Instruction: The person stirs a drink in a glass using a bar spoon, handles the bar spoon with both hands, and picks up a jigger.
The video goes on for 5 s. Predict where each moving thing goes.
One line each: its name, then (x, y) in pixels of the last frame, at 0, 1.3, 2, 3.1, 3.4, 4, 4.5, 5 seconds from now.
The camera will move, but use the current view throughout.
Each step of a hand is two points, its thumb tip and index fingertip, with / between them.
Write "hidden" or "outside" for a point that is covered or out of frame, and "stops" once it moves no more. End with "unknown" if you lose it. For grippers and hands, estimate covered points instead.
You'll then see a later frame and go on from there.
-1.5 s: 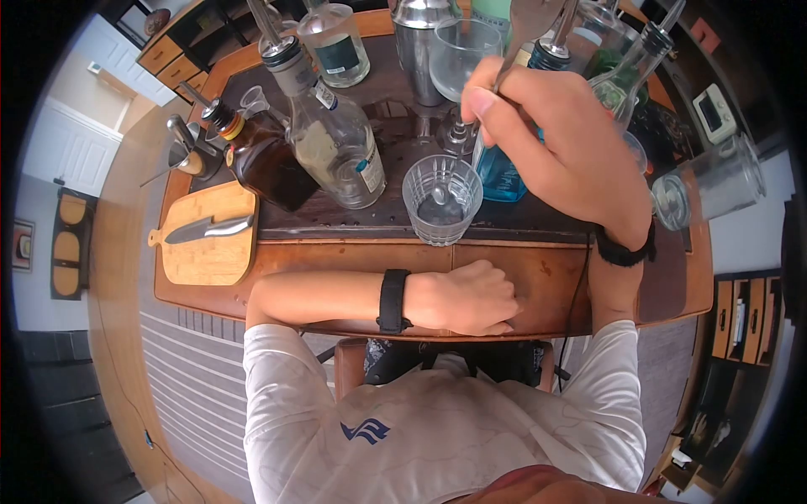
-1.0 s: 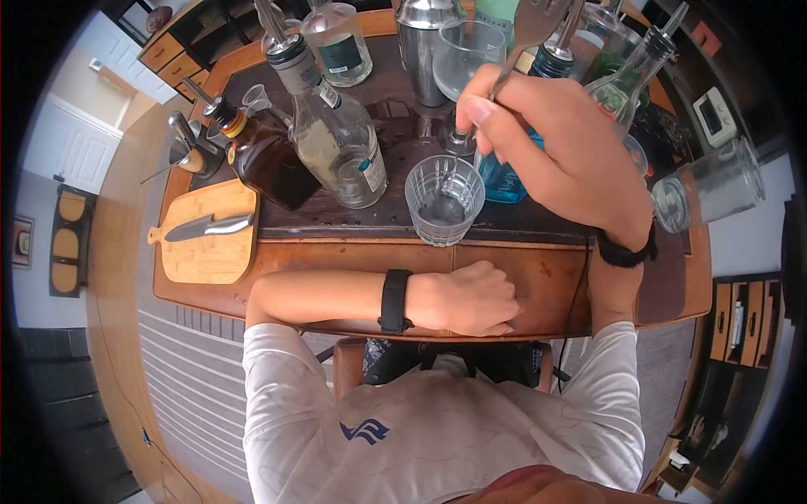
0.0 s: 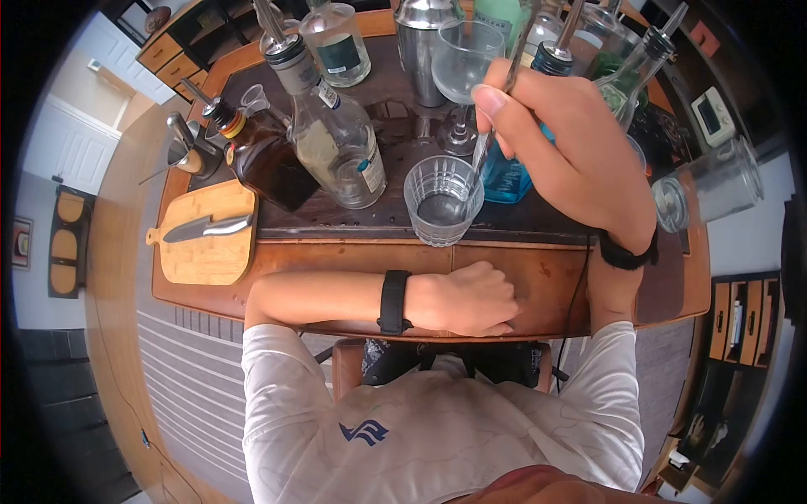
metal bar spoon with fork end: (498, 111) (497, 117) (530, 140) (528, 134) (502, 127) (514, 133) (534, 154) (486, 147)
right hand: (480, 98)/(492, 121) (490, 118)/(486, 128) (529, 137)/(527, 155) (518, 123)/(520, 147) (489, 126)/(488, 147) (508, 133)/(503, 150) (531, 149)/(526, 170) (478, 161)/(478, 164)

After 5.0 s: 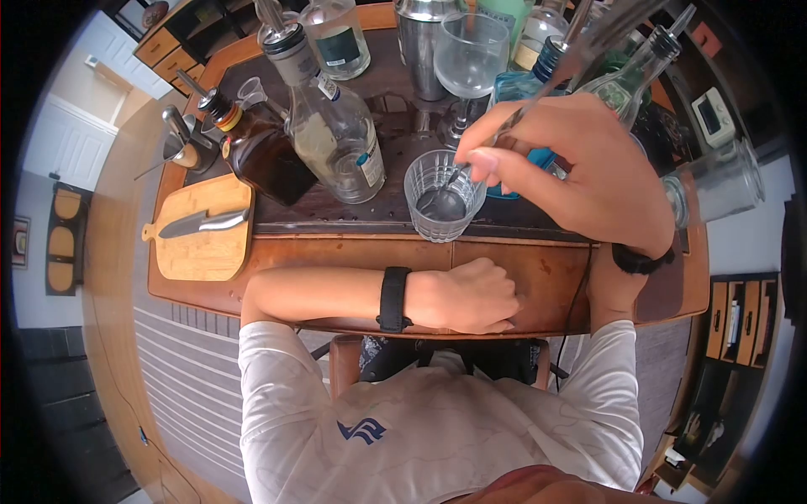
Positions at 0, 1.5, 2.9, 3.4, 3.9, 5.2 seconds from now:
metal bar spoon with fork end: (492, 141) (485, 130) (482, 117) (481, 115) (486, 124) (475, 113)
right hand: (484, 155)/(483, 159) (475, 143)/(473, 151) (475, 125)/(468, 138) (478, 122)/(470, 135) (480, 134)/(475, 147) (469, 124)/(470, 135)

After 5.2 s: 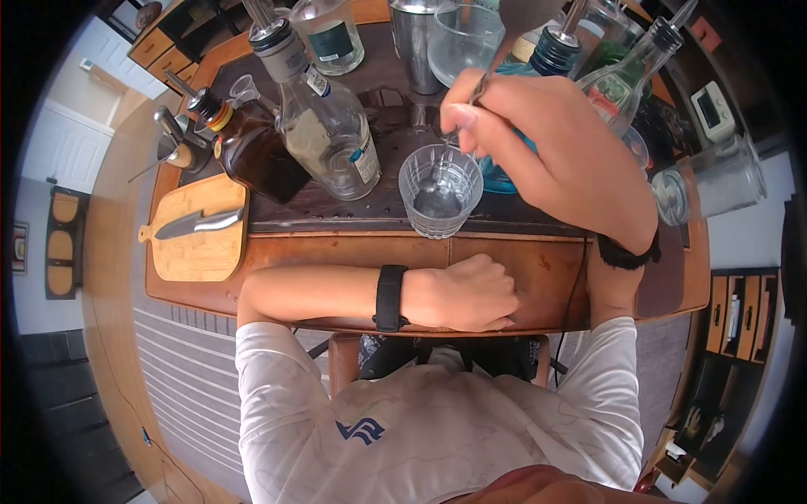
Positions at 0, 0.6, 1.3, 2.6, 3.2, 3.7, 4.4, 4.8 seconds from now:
metal bar spoon with fork end: (470, 106) (482, 99) (487, 98) (480, 89) (469, 107) (466, 117) (487, 115) (490, 125)
right hand: (463, 118)/(465, 129) (475, 111)/(473, 117) (465, 109)/(484, 114) (469, 95)/(475, 112) (455, 122)/(459, 138) (446, 143)/(461, 146) (465, 141)/(479, 145) (480, 145)/(477, 158)

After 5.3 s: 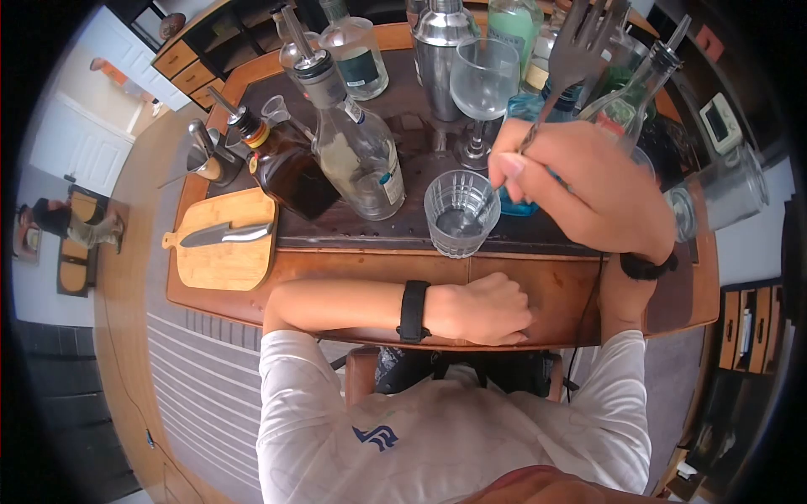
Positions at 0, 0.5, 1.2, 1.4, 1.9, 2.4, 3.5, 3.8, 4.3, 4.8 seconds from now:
metal bar spoon with fork end: (521, 150) (487, 143) (462, 139) (477, 146) (477, 137) (474, 121) (487, 134) (488, 137) (496, 137) (485, 120)
left hand: (519, 339)/(511, 317) (528, 344)/(506, 316) (467, 135)/(451, 136) (480, 154)/(464, 154) (492, 140)/(470, 140) (475, 127)/(459, 122) (483, 142)/(472, 131) (488, 147)/(474, 138) (492, 150)/(482, 136) (491, 123)/(479, 119)
right hand: (506, 172)/(517, 176) (477, 166)/(479, 163) (459, 186)/(455, 172) (465, 200)/(467, 196) (475, 191)/(479, 186) (477, 167)/(482, 162) (466, 176)/(465, 169) (472, 182)/(471, 182) (483, 183)/(485, 184) (477, 167)/(486, 163)

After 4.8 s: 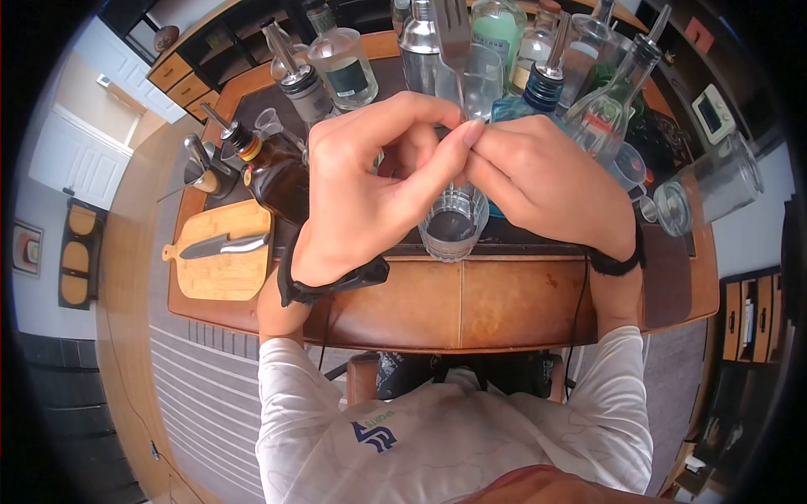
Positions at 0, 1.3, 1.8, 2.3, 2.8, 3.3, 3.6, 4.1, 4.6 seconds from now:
metal bar spoon with fork end: (464, 126) (466, 141) (460, 152) (480, 158) (462, 154) (469, 147) (470, 146) (473, 147) (457, 150)
left hand: (468, 129)/(456, 125) (457, 386)/(524, 459) (463, 373)/(536, 382) (466, 353)/(481, 320) (509, 377)/(464, 367) (474, 334)/(467, 328) (472, 337)/(463, 332) (469, 341)/(460, 335) (493, 356)/(461, 338)
right hand: (458, 172)/(469, 168) (438, 152)/(465, 166) (436, 151)/(456, 174) (466, 148)/(475, 168) (459, 157)/(455, 175) (458, 154)/(463, 150) (459, 153)/(467, 151) (458, 155)/(462, 157) (442, 157)/(456, 167)

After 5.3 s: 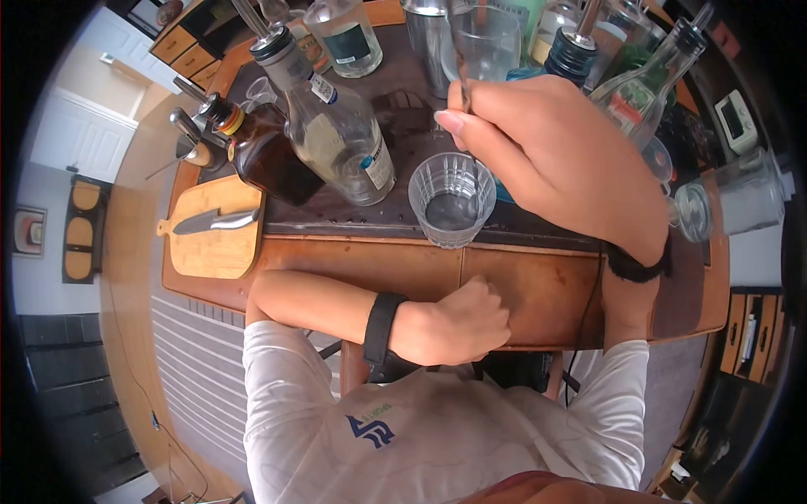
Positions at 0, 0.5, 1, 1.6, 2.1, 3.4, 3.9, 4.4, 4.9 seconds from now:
metal bar spoon with fork end: (468, 113) (449, 121) (441, 127) (496, 122) (559, 143) (554, 110) stops
right hand: (448, 126)/(473, 130) (434, 137)/(459, 135) (425, 141)/(459, 140) (472, 86)/(537, 125) (560, 129)/(556, 152) (530, 103)/(539, 142) (539, 104)/(547, 136) (541, 108)/(543, 140) (535, 101)/(544, 132)

